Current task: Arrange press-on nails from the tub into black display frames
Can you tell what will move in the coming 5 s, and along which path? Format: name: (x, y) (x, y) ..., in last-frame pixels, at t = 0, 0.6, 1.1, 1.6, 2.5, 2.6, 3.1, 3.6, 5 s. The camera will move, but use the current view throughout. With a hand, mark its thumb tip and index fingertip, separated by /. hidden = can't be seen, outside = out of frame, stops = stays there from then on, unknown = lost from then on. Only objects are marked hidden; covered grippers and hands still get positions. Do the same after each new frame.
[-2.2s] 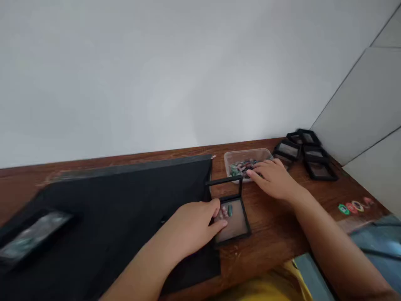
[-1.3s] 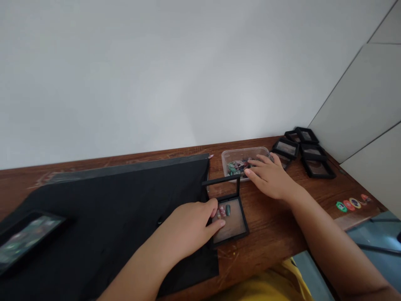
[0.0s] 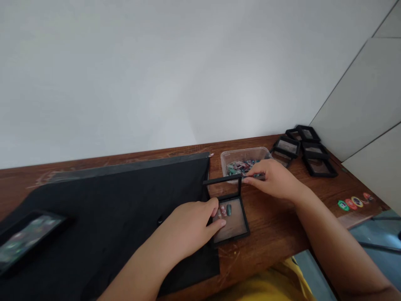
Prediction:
dark teal press-on nail: (248, 176) (249, 189) (235, 216) (234, 209) (233, 210) (233, 210) hidden hidden hidden
right hand: (242, 179)/(245, 183) (244, 195)/(256, 203) (240, 223)/(250, 226) (235, 210)/(248, 216) (234, 215)/(249, 218) (235, 214)/(248, 217) (231, 211)/(247, 215) (231, 215)/(240, 218) (237, 210)/(230, 212)

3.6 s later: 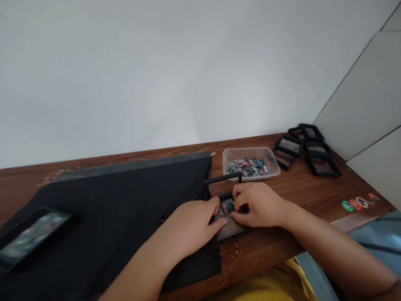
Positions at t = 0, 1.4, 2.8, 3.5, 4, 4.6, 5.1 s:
right hand: (233, 214)/(241, 217) (239, 209)/(232, 211) (237, 200)/(225, 200) (239, 200)/(233, 201) (238, 202)/(228, 193) (236, 207)/(227, 195) (238, 211)/(225, 193)

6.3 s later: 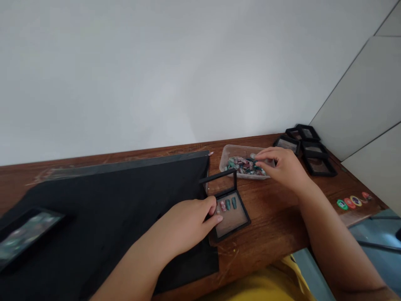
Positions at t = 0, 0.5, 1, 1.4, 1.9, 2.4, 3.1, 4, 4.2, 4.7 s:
pale green press-on nail: (253, 156) (246, 194) (241, 203) (241, 205) (241, 205) (240, 205) (239, 202) hidden hidden hidden
right hand: (256, 162)/(252, 161) (250, 193)/(251, 197) (245, 197)/(242, 203) (248, 196)/(241, 201) (257, 173)/(254, 173) (243, 207)/(237, 204) (242, 197)/(239, 201) (243, 209)/(235, 214) (244, 215)/(236, 217) (240, 213)/(238, 212)

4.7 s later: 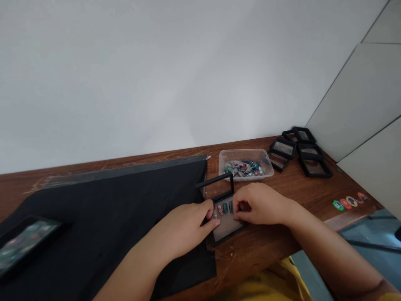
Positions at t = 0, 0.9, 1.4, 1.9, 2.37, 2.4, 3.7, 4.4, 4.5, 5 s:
right hand: (237, 216)/(235, 215) (237, 202)/(237, 208) (235, 197)/(238, 204) (241, 202)/(246, 211) (252, 214)/(246, 211) (252, 212)/(247, 211) (244, 198)/(242, 201) (245, 202)/(244, 205) (245, 201)/(245, 203) (241, 209)/(234, 213)

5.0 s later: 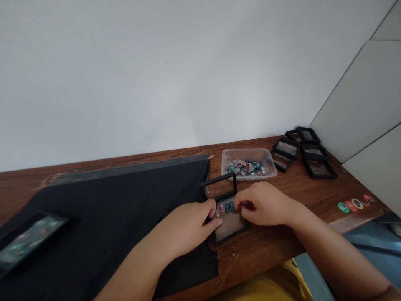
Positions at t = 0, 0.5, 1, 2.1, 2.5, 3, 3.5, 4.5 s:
right hand: (244, 209)/(237, 213) (238, 211)/(230, 212) (234, 221)/(231, 213) (229, 219)/(228, 221) (243, 205)/(239, 204) (240, 212)/(235, 212) (241, 220)/(238, 218) (237, 205)/(236, 208)

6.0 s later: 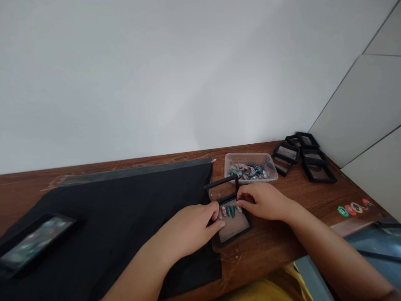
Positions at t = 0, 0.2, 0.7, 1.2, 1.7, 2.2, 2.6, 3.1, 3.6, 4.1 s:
small pinkish press-on nail: hidden hidden hidden hidden hidden (250, 167) (249, 173) (253, 173) (229, 211) (225, 223)
left hand: (221, 220)/(213, 224) (221, 220)/(213, 224) (221, 220)/(212, 226) (220, 221)/(212, 226) (220, 220)/(212, 225) (219, 223)/(214, 222) (220, 222)/(214, 222) (219, 223)/(214, 223) (220, 222)/(214, 222) (218, 233)/(213, 224)
right hand: (239, 202)/(239, 204) (238, 209)/(239, 206) (248, 172)/(250, 182) (248, 174)/(244, 175) (243, 185)/(242, 180) (255, 169)/(248, 169) (250, 174)/(252, 172) (251, 172)/(258, 173) (231, 209)/(226, 213) (232, 225)/(221, 229)

